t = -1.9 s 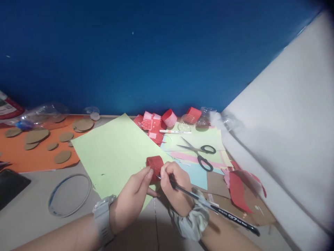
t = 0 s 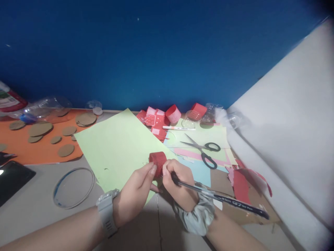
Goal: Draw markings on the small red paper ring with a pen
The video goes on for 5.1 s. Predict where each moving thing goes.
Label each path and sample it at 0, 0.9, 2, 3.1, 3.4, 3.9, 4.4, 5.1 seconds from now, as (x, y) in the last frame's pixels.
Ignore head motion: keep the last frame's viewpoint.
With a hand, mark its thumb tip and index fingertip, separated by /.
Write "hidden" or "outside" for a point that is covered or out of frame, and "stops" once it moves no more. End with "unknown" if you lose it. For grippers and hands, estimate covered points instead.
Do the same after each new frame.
black gel pen: (214, 195) (215, 201) (217, 205) (217, 210) (214, 205) (212, 205) (215, 201) (214, 201)

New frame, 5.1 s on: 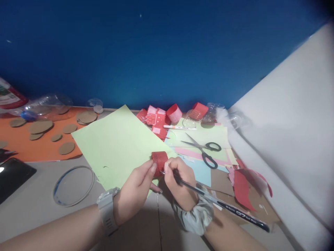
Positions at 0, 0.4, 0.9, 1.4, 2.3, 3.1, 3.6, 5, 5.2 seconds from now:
black gel pen: (215, 200) (215, 198) (216, 200) (215, 204) (215, 206) (214, 211) (216, 210) (217, 205) (217, 206)
right hand: (165, 167)/(169, 176) (165, 168)/(169, 177) (165, 166)/(170, 178) (164, 168)/(170, 178) (165, 167)/(170, 179) (170, 174)/(172, 185) (166, 171)/(170, 181) (163, 169)/(170, 180) (164, 168)/(170, 178)

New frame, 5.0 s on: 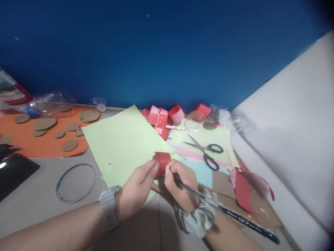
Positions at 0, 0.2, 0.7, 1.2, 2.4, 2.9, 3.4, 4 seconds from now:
small red paper ring: (162, 162) (162, 162) (163, 162) (162, 162) (162, 158) (156, 152) (162, 155) (157, 151)
black gel pen: (219, 207) (219, 207) (219, 209) (218, 208) (206, 201) (194, 202) (197, 202) (191, 203)
left hand: (163, 162)/(169, 169) (162, 162)/(169, 168) (162, 164)/(170, 168) (163, 163)/(170, 166) (166, 170)/(170, 162) (159, 160)/(164, 158) (165, 170)/(173, 160) (158, 156)/(164, 154)
right hand: (165, 170)/(171, 180) (166, 169)/(172, 178) (167, 168)/(171, 177) (166, 168)/(172, 178) (171, 154)/(169, 162) (168, 161)/(164, 163) (172, 156)/(168, 161) (163, 160)/(161, 166)

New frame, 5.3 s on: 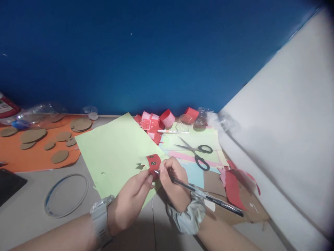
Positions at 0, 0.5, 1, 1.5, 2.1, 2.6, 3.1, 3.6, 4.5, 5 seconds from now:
black gel pen: (199, 192) (199, 193) (200, 191) (200, 191) (201, 192) (201, 192) (201, 195) (201, 195) (203, 205) (201, 197)
right hand: (161, 165)/(166, 175) (161, 165)/(165, 175) (161, 166)/(164, 176) (160, 166)/(164, 176) (160, 167)/(163, 176) (159, 168)/(163, 178) (159, 170)/(163, 178) (158, 172)/(162, 180) (163, 170)/(164, 180) (160, 168)/(164, 178)

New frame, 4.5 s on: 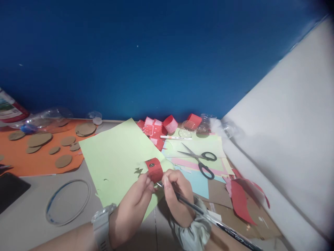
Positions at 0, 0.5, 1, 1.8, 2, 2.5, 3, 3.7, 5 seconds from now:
black gel pen: (209, 218) (207, 209) (207, 210) (207, 210) (208, 206) (207, 206) (207, 207) (208, 208) (207, 212)
left hand: (155, 181)/(157, 184) (156, 183)/(161, 182) (158, 181)/(163, 179) (157, 183)/(161, 184) (156, 182)/(159, 186) (156, 182)/(161, 184) (156, 183)/(162, 180) stops

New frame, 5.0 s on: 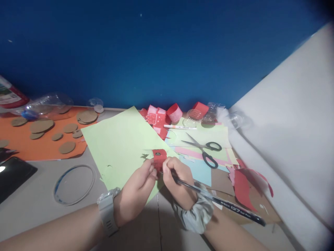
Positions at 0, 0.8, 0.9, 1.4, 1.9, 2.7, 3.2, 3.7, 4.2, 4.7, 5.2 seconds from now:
black gel pen: (211, 197) (217, 207) (217, 208) (217, 210) (214, 207) (212, 202) (212, 199) (214, 199) (213, 195) (214, 198) (213, 198)
left hand: (158, 168)/(165, 167) (161, 165)/(165, 161) (159, 162)/(164, 164) (157, 158)/(164, 165) (159, 163)/(165, 158) (159, 165)/(169, 162) (159, 166)/(166, 165) stops
right hand: (164, 166)/(169, 177) (171, 168)/(170, 177) (171, 167)/(170, 177) (169, 170)/(170, 178) (169, 170)/(168, 177) (166, 165)/(169, 173) stops

